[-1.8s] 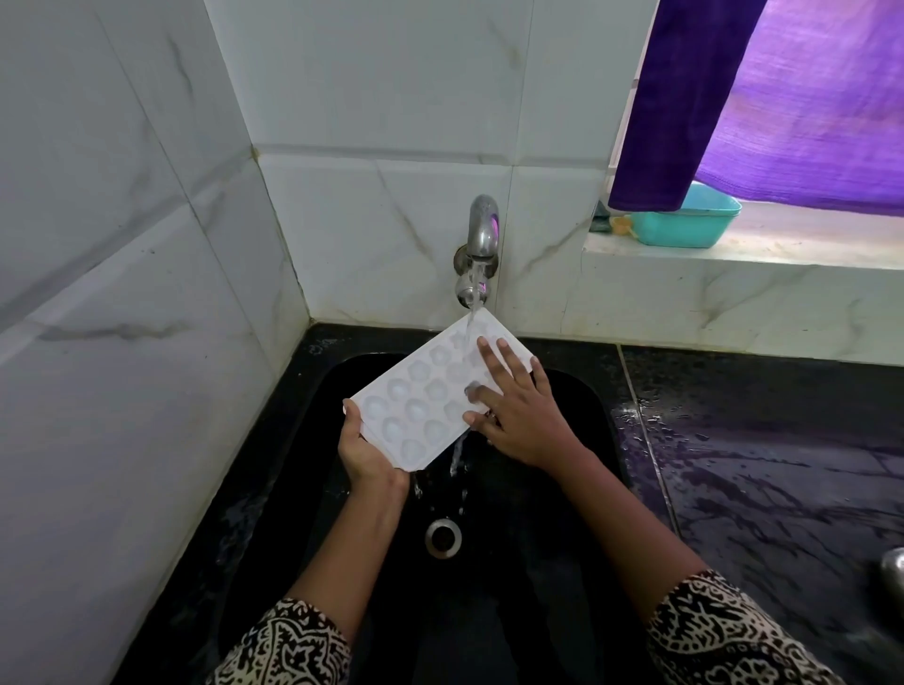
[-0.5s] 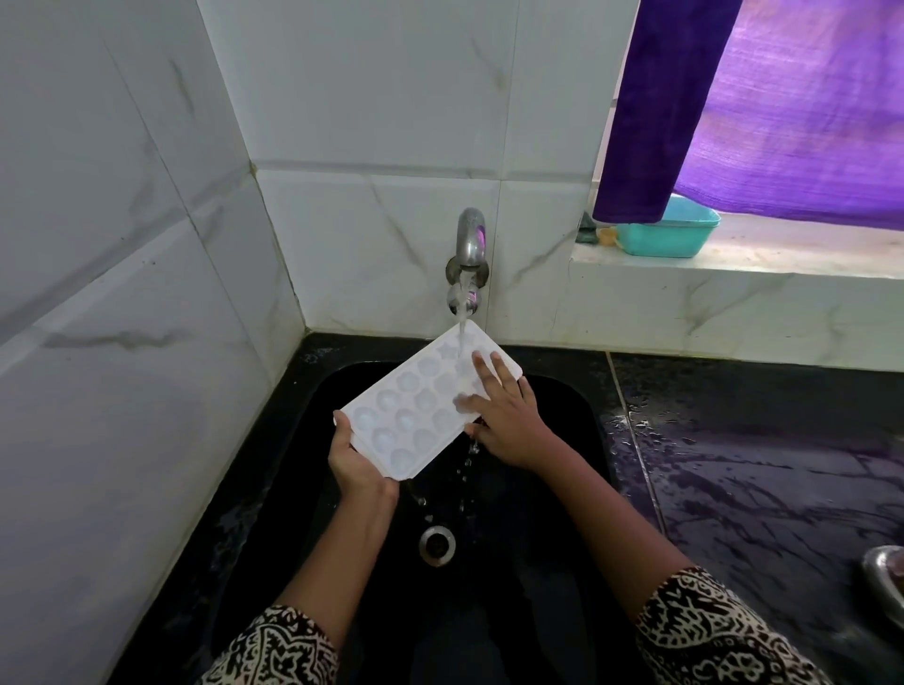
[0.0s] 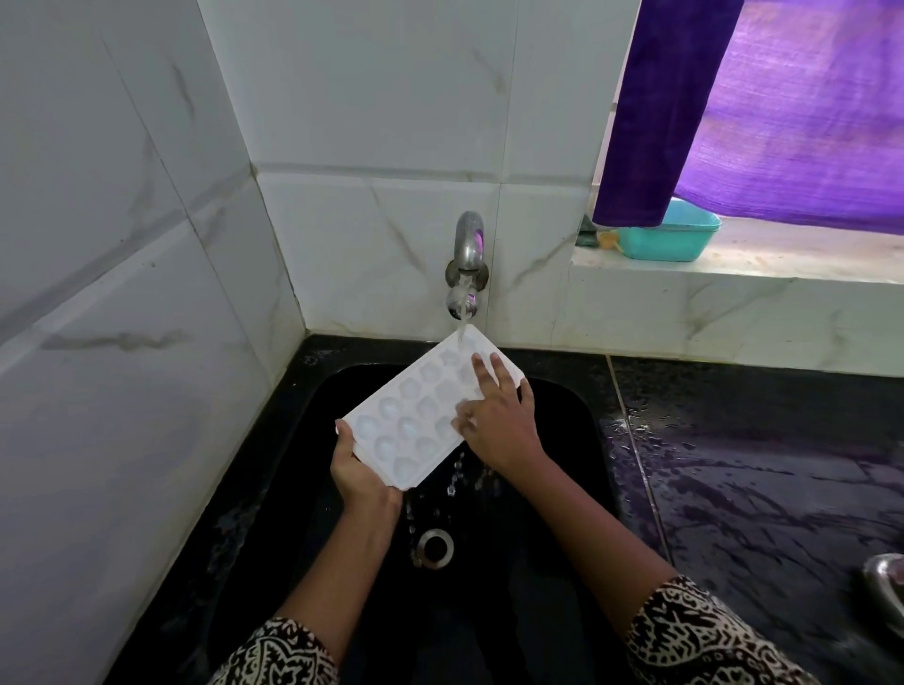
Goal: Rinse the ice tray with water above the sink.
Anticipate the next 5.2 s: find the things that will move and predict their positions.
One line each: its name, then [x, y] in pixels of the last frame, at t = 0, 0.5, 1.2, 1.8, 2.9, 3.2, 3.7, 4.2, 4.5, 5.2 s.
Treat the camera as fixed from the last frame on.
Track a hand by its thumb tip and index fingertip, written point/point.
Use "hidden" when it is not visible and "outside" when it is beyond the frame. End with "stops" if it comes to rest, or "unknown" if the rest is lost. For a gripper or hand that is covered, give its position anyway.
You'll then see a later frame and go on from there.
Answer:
white plastic ice tray: [432, 407] [431, 405] [464, 429] [472, 414] [471, 420] [472, 418] [474, 409] [467, 411] [468, 414] [464, 419]
left hand: [345, 418]/[386, 403] [344, 413]/[384, 399] [374, 424]/[415, 416] [392, 429]/[430, 414] [426, 415]/[459, 422] [433, 396]/[473, 417] [435, 392]/[470, 400] [428, 393]/[463, 401] [429, 397]/[463, 406] [424, 402]/[457, 410]
right hand: [454, 413]/[458, 420] [452, 417]/[459, 410] [455, 414]/[459, 399] [431, 418]/[440, 400] [496, 418]/[510, 386] [488, 405]/[511, 374] [442, 421]/[456, 425] [433, 424]/[439, 412] [432, 424]/[443, 422] [436, 428]/[437, 416]

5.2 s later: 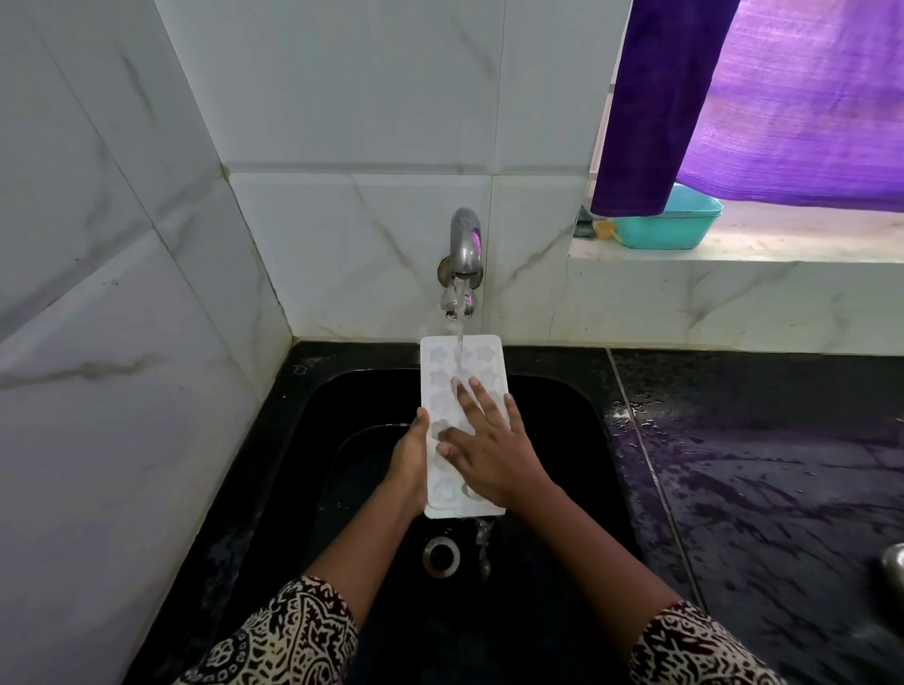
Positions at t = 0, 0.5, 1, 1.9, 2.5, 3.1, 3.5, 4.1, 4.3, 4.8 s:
right hand: [438, 442]/[437, 425] [444, 441]/[450, 437] [454, 416]/[450, 437] [453, 438]/[466, 446] [454, 434]/[465, 439] [439, 430]/[455, 423] [444, 420]/[456, 427] [436, 411]/[455, 427] [452, 411]/[458, 431] [460, 419]/[460, 421]

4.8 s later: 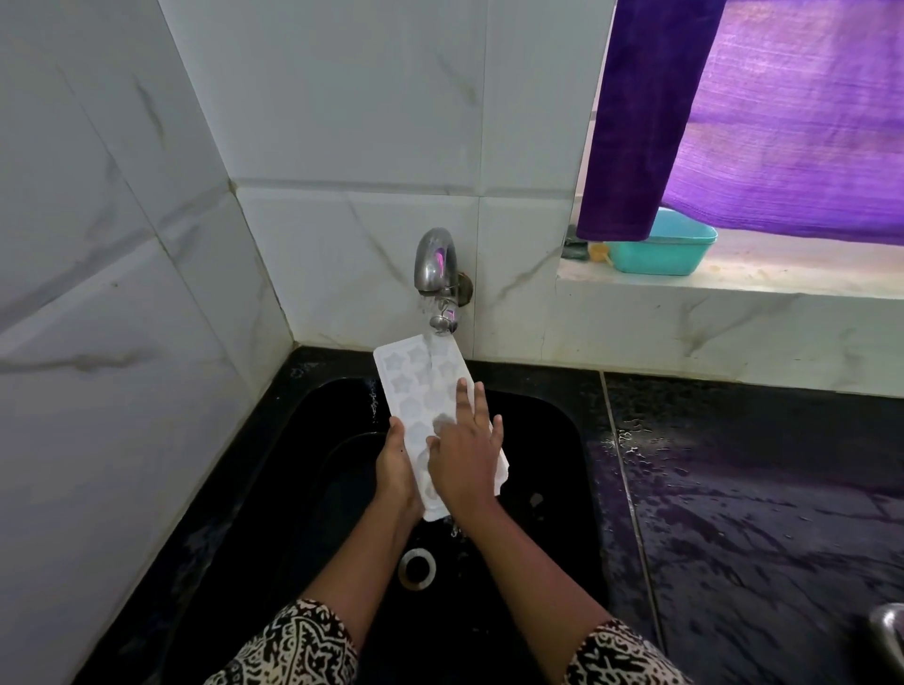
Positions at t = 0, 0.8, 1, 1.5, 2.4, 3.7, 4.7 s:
white plastic ice tray: [439, 424] [427, 437] [421, 433] [411, 430] [402, 433] [398, 424] [394, 417]
left hand: [400, 418]/[435, 417] [389, 437]/[423, 433] [383, 432]/[416, 428] [368, 425]/[402, 421] [357, 425]/[391, 428] [353, 414]/[385, 415] [348, 412]/[379, 412]
right hand: [430, 433]/[433, 434] [421, 435]/[430, 440] [451, 423]/[457, 422] [423, 446]/[435, 425] [406, 449]/[427, 429] [393, 426]/[420, 425] [424, 449]/[437, 433]

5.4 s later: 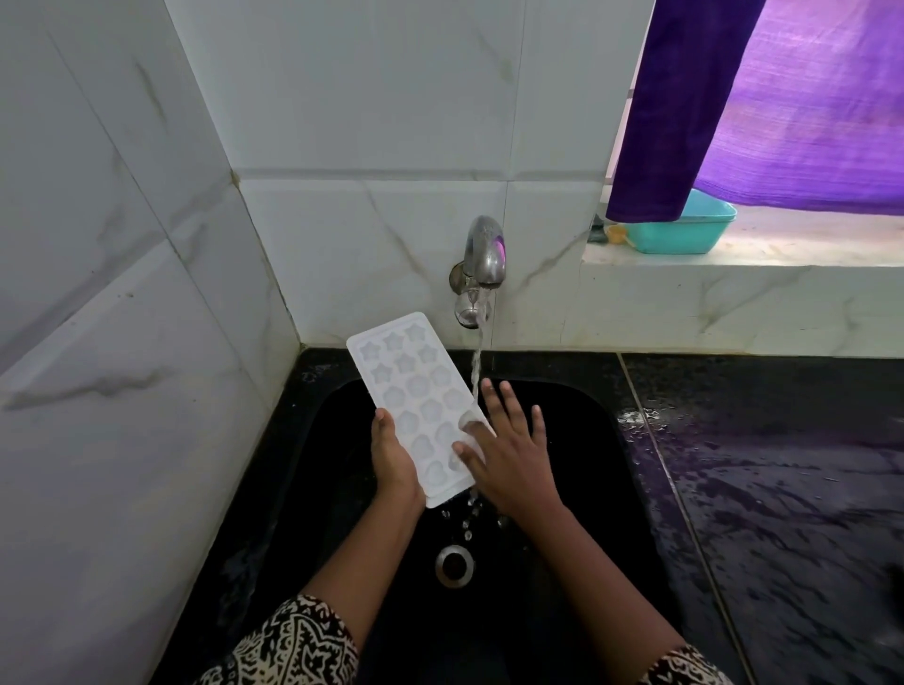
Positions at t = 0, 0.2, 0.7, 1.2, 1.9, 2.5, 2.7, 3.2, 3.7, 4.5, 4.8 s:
white plastic ice tray: [422, 410] [421, 406] [421, 416] [423, 417] [422, 413] [438, 413] [436, 406] stops
left hand: [382, 408]/[405, 403] [382, 409]/[404, 402] [383, 416]/[406, 411] [385, 415]/[405, 411] [383, 422]/[401, 413] [402, 420]/[421, 415] [400, 413]/[420, 408] [401, 411]/[421, 402] [402, 415]/[431, 402] stops
right hand: [458, 440]/[467, 428] [448, 438]/[465, 427] [462, 435]/[472, 440] [456, 446]/[463, 433] [453, 443]/[469, 435] [441, 451]/[455, 434] [453, 436]/[466, 443] [455, 440]/[460, 426] [449, 439]/[465, 436] [460, 444]/[469, 432] [457, 447]/[462, 428]

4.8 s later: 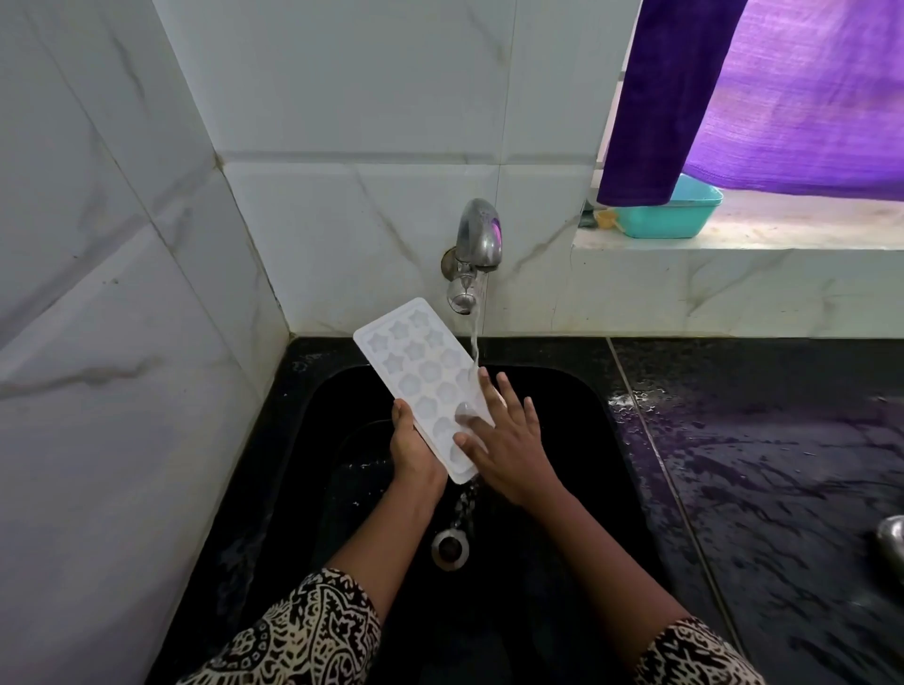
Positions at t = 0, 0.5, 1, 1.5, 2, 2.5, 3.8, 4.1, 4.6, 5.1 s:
white plastic ice tray: [434, 390] [451, 384] [445, 382] [440, 384] [445, 387] [444, 387] [398, 392] stops
left hand: [398, 400]/[427, 392] [420, 396]/[449, 386] [412, 395]/[436, 384] [407, 397]/[437, 383] [413, 399]/[440, 382] [416, 405]/[450, 388] [366, 414]/[389, 396] [367, 412]/[391, 392] [373, 416]/[396, 392] [364, 416]/[379, 397]
right hand: [454, 431]/[457, 413] [458, 430]/[460, 425] [453, 431]/[450, 421] [456, 426]/[458, 431] [463, 436]/[464, 421] [455, 427]/[450, 430] [452, 422]/[460, 412] stops

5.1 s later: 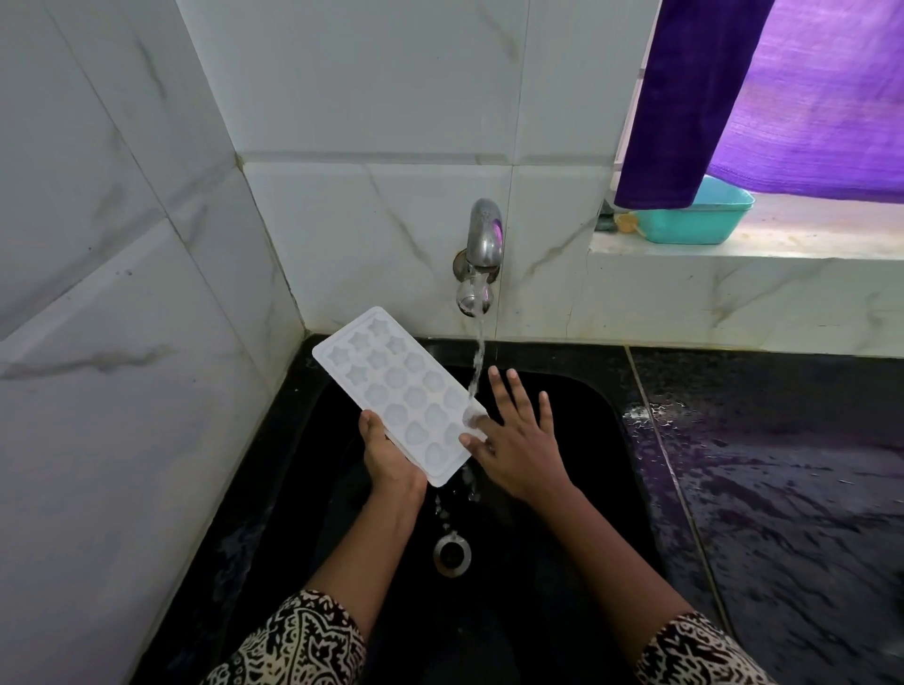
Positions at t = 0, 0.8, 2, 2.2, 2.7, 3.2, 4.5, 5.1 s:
white plastic ice tray: [403, 395] [409, 390] [414, 382] [411, 381] [418, 384] [430, 377] [432, 382] [433, 393]
left hand: [368, 415]/[385, 396] [378, 409]/[404, 389] [384, 402]/[410, 383] [380, 397]/[404, 384] [388, 398]/[414, 385] [406, 390]/[442, 376] [409, 394]/[445, 382] [409, 403]/[448, 391]
right hand: [463, 432]/[470, 415] [453, 436]/[464, 438] [460, 425]/[468, 421] [450, 437]/[459, 420] [446, 435]/[463, 418] [458, 432]/[459, 433] [472, 457]/[473, 448] [463, 464]/[461, 455]

